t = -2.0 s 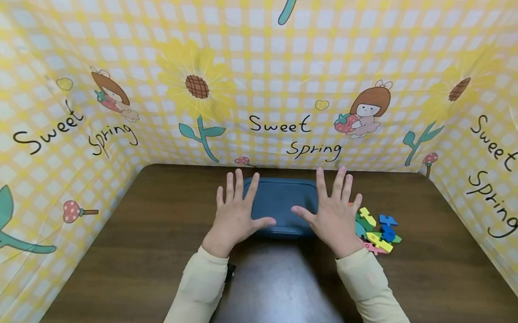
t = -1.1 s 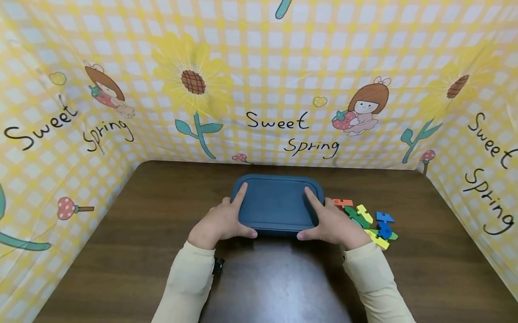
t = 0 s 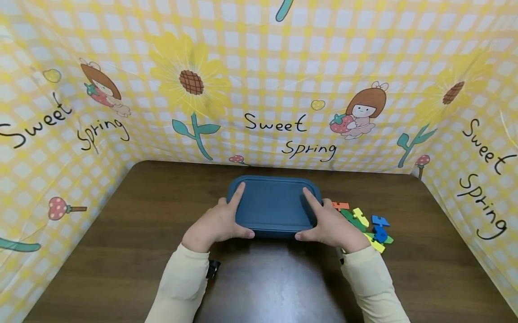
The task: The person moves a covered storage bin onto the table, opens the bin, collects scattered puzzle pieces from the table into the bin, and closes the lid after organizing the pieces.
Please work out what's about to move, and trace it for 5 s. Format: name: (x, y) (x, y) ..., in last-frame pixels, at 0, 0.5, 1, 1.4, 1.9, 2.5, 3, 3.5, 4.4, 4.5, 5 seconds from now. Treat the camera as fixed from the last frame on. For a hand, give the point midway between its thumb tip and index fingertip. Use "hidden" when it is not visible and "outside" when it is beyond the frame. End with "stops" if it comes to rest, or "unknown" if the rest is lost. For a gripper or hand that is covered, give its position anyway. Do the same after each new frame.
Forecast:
dark blue bin lid: (274, 204) (274, 201) (273, 196) (271, 186) (269, 176) (260, 179) (231, 191) (198, 202) (159, 225) (160, 225) (164, 221)
left hand: (241, 206) (241, 204) (237, 199) (233, 191) (230, 182) (215, 185) (183, 199) (147, 214) (107, 235) (108, 234) (119, 225)
right hand: (290, 209) (291, 207) (290, 203) (289, 195) (296, 186) (287, 188) (259, 199) (222, 212) (179, 230) (179, 230) (186, 221)

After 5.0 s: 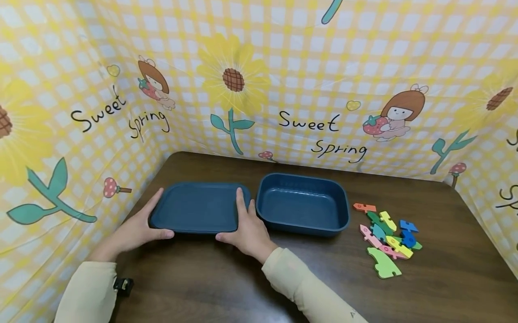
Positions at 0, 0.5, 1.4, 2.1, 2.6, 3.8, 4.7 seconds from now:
dark blue bin lid: (200, 207) (209, 206) stops
left hand: (161, 208) (174, 207) (187, 203) (240, 192) (268, 195) (268, 198) unknown
right hand: (220, 209) (226, 209) (220, 219) (282, 198) (328, 198) (367, 202) (397, 220)

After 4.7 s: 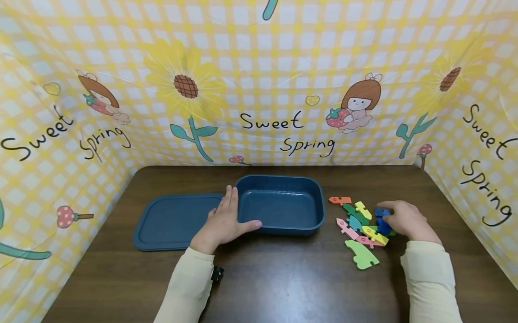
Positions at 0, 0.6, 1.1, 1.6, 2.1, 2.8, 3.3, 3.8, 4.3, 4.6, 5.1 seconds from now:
blue puzzle piece: (382, 213) (383, 212) (383, 213) (384, 215) (386, 204) (374, 191) (366, 188) (346, 189) (320, 176) (305, 173) (278, 173)
right hand: (371, 211) (381, 215) (379, 214) (381, 217) (381, 208) (367, 194) (359, 191) (341, 193) (317, 180) (301, 175) (276, 175)

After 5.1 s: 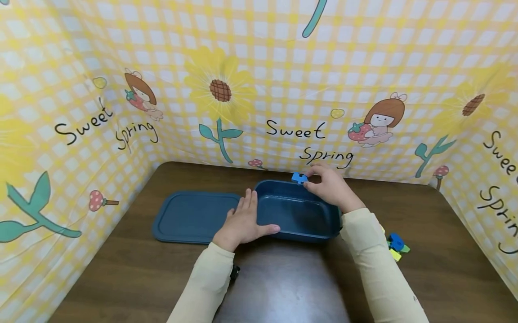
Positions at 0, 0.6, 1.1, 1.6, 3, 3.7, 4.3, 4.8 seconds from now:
blue puzzle piece: (299, 179) (283, 180) (274, 189) (271, 194) (269, 199) (272, 204) stops
right hand: (295, 180) (278, 182) (270, 190) (267, 194) (265, 198) (289, 171) (359, 200) (374, 225)

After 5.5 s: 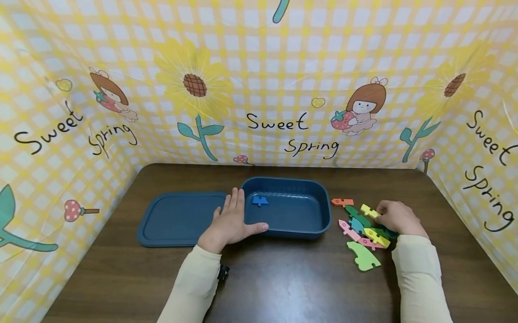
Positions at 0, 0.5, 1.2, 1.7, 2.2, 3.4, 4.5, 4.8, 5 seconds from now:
yellow puzzle piece: (369, 212) (373, 214) (369, 211) (369, 210) (369, 207) (316, 191) (278, 182) (276, 187) (277, 188)
right hand: (368, 216) (372, 215) (364, 212) (359, 210) (357, 207) (304, 191) (268, 183) (266, 187) (267, 189)

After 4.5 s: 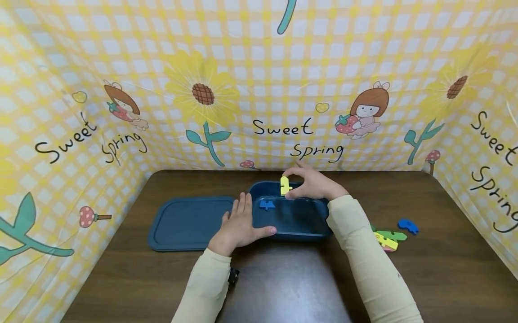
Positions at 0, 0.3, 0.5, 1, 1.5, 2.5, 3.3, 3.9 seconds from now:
yellow puzzle piece: (285, 186) (283, 190) (283, 191) (282, 198) (282, 198) (278, 206) stops
right hand: (275, 186) (273, 190) (273, 192) (273, 198) (273, 198) (272, 199) (309, 179) (353, 207)

